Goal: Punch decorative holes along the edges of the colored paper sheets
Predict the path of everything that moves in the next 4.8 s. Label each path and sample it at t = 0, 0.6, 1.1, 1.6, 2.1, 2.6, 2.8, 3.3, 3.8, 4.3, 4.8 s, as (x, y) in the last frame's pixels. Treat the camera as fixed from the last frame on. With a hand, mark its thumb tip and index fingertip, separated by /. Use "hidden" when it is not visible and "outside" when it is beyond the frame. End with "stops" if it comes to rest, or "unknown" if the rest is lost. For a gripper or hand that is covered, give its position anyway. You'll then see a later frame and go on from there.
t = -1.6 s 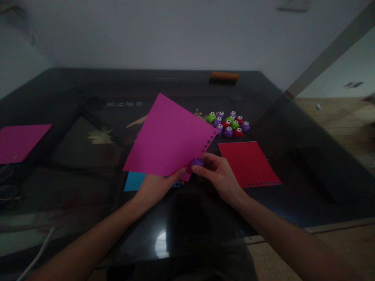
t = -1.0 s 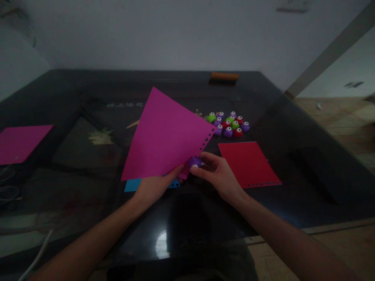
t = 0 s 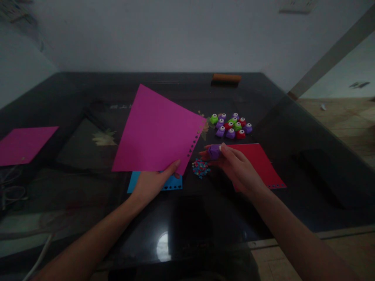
magenta paper sheet with punched edge: (158, 133) (160, 133) (164, 132) (168, 131) (173, 128) (174, 130) (176, 130) (178, 133) (179, 133) (181, 136) (198, 144)
purple craft punch: (214, 151) (210, 159) (210, 155) (213, 154) (214, 154) (229, 141) (237, 135) (260, 120) (250, 116) (248, 118) (261, 117)
right hand: (221, 145)/(207, 148) (210, 154)/(205, 160) (212, 153)/(206, 152) (212, 155)/(207, 149) (210, 160)/(209, 149) (223, 148)/(220, 138) (233, 142)/(231, 131) (255, 125)/(254, 117) (248, 117)/(250, 114) (246, 119)/(248, 117) (266, 134)/(261, 132)

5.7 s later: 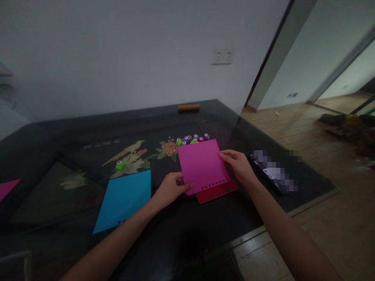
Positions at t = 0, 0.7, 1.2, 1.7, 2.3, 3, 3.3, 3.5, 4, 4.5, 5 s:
magenta paper sheet with punched edge: (202, 165) (205, 166) (213, 172) (212, 174) (212, 175) stops
left hand: (194, 185)/(197, 181) (192, 178)/(194, 178) (187, 173)/(184, 183) (193, 185)/(193, 182) (195, 192)/(197, 179) (196, 193)/(198, 181) (196, 193)/(198, 180) (196, 193)/(198, 180) (196, 192)/(198, 179) (153, 174)/(157, 167) (110, 178)/(113, 176)
right hand: (219, 155)/(218, 154) (219, 159)/(219, 155) (225, 163)/(224, 158) (223, 165)/(222, 160) (223, 166)/(221, 161) (222, 166)/(221, 160) (226, 159)/(226, 158) (224, 160)/(224, 159) (223, 161)/(223, 160) (224, 161)/(224, 160) (226, 157)/(227, 156)

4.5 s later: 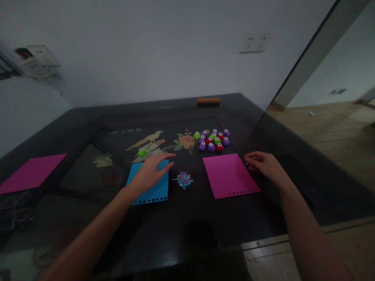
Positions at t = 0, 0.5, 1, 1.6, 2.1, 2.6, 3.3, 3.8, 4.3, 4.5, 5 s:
blue paper sheet: (150, 183) (150, 183) (150, 183) (150, 183) (146, 182) (146, 182) (141, 174) (146, 155) (145, 151) (146, 152) (164, 146)
left hand: (173, 163)/(176, 157) (134, 162)/(135, 160) (139, 167)/(141, 161) (143, 178)/(141, 162) (143, 179)/(141, 163) (143, 180)/(142, 164) (132, 159)/(131, 156) (134, 158)/(139, 158) (131, 156)/(136, 159) (131, 156)/(135, 161) (129, 155)/(136, 155)
right hand: (245, 159)/(245, 158) (247, 155)/(248, 155) (200, 154)/(197, 150) (161, 173)/(167, 157) (162, 174)/(165, 160) (162, 174)/(163, 163) (161, 165)/(160, 155) (165, 148)/(165, 145) (162, 163)/(163, 160) (162, 165)/(162, 160) (173, 162)/(174, 155)

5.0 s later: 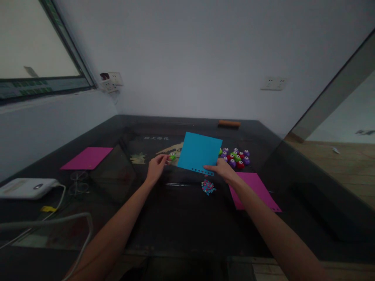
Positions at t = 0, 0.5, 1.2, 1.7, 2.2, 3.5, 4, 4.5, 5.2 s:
blue paper sheet: (200, 153) (220, 156) (221, 157) (229, 152) (230, 152) (224, 154) stops
green craft punch: (172, 157) (172, 156) (181, 159) (203, 166) stops
left hand: (168, 156)/(170, 157) (175, 158)/(173, 153) (183, 162)/(181, 158) (208, 169)/(207, 164) (210, 171)/(210, 167) (210, 171)/(208, 170) (208, 169)/(206, 171) stops
right hand: (203, 167)/(203, 163) (220, 172)/(219, 169) (221, 172)/(219, 169) (225, 168)/(223, 167) (226, 168)/(224, 167) (224, 170)/(222, 169) (221, 173)/(220, 171) stops

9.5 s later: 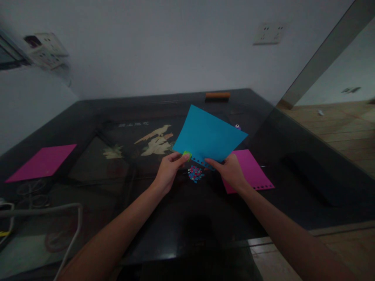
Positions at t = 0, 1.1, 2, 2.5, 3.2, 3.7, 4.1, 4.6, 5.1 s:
blue paper sheet: (209, 137) (209, 136) (209, 135) (210, 136) (209, 135) (214, 131) (218, 129) (217, 130) (220, 129)
green craft punch: (187, 155) (187, 154) (186, 155) (187, 155) (189, 155) (191, 157) (190, 164) (187, 169) (184, 164)
left hand: (189, 155)/(186, 162) (189, 155)/(186, 163) (188, 156)/(187, 160) (189, 155)/(188, 161) (191, 157)/(191, 157) (194, 159)/(193, 155) (194, 170)/(197, 162) (182, 176)/(199, 161) (184, 171)/(195, 157)
right hand: (206, 159)/(207, 160) (206, 159)/(207, 158) (206, 159)/(206, 160) (205, 160)/(207, 161) (206, 159)/(207, 159) (209, 155)/(210, 156) (212, 153)/(212, 154) (212, 153)/(212, 155) (215, 150)/(213, 153)

